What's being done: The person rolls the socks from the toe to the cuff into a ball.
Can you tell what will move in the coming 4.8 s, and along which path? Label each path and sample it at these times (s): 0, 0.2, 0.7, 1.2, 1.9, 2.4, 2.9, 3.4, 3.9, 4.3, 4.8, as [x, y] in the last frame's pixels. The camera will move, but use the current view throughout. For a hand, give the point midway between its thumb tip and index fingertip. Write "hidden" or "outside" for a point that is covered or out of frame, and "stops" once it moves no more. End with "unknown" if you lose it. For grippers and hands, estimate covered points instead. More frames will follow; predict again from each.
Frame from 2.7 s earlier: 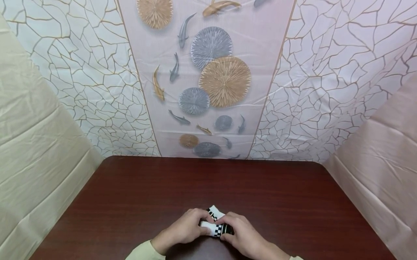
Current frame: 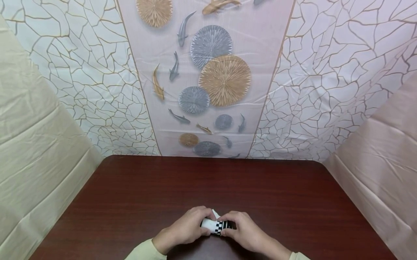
black and white checkered socks: [218, 226] [218, 226] [217, 226] [217, 227] [217, 224] [217, 223] [217, 223] [217, 222] [217, 218] stops
left hand: [217, 227] [219, 227] [219, 225] [218, 227] [217, 223] [216, 221] [216, 221] [217, 221] [219, 217] [219, 216] [220, 219]
right hand: [222, 226] [222, 226] [221, 227] [220, 226] [221, 224] [222, 223] [222, 222] [222, 222] [221, 216] [222, 211] [221, 212]

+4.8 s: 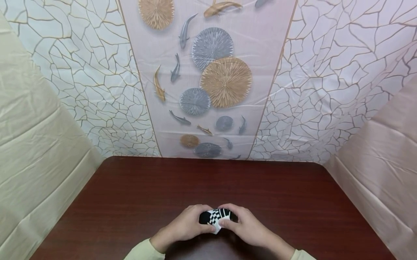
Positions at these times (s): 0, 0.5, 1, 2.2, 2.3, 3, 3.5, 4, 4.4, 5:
black and white checkered socks: [218, 218] [218, 213] [216, 204] [219, 203] [220, 203] [225, 202] [224, 203] [222, 191] [216, 186] [219, 182]
left hand: [221, 221] [222, 217] [222, 211] [215, 198] [216, 200] [220, 213] [217, 216] [214, 199] [210, 194] [219, 189]
right hand: [222, 214] [223, 207] [224, 199] [225, 197] [225, 197] [233, 194] [229, 194] [232, 184] [228, 181] [230, 180]

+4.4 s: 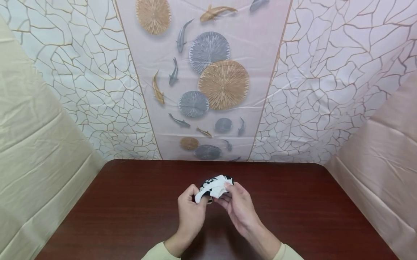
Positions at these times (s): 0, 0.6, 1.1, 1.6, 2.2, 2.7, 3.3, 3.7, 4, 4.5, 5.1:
black and white checkered socks: [215, 188] [218, 183] [213, 182] [214, 182] [209, 184] [209, 187] [207, 196] [208, 195] [204, 191] [205, 188] [208, 184]
left hand: [209, 196] [218, 191] [209, 190] [206, 178] [213, 178] [213, 177] [214, 181] [215, 180] [210, 177] [206, 174] [208, 179]
right hand: [227, 182] [229, 181] [223, 184] [225, 184] [218, 191] [218, 180] [218, 190] [220, 191] [219, 192] [212, 197] [230, 189]

